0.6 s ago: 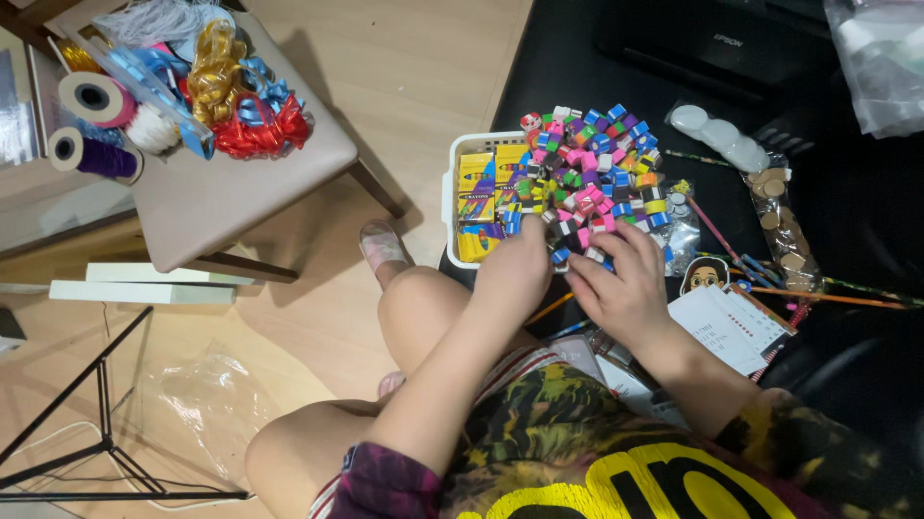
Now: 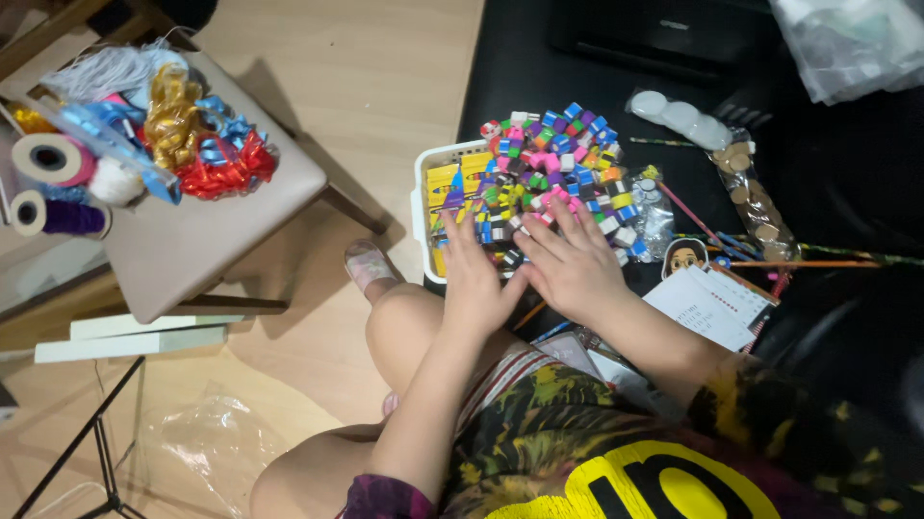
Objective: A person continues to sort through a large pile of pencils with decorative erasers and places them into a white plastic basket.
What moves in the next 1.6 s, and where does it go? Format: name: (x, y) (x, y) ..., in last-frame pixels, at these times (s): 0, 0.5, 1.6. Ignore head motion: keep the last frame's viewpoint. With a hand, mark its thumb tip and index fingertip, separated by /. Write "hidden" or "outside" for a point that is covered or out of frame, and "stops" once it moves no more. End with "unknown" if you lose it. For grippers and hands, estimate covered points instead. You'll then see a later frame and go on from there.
white plastic basket: (495, 211) (495, 211) (512, 256)
bunch of colorful eraser-topped pencils: (553, 185) (553, 189) (561, 218)
left hand: (530, 272)/(473, 213) (561, 268)/(503, 197) (472, 314)/(464, 327)
right hand: (518, 265)/(514, 234) (538, 244)/(549, 177) (573, 175)/(573, 143)

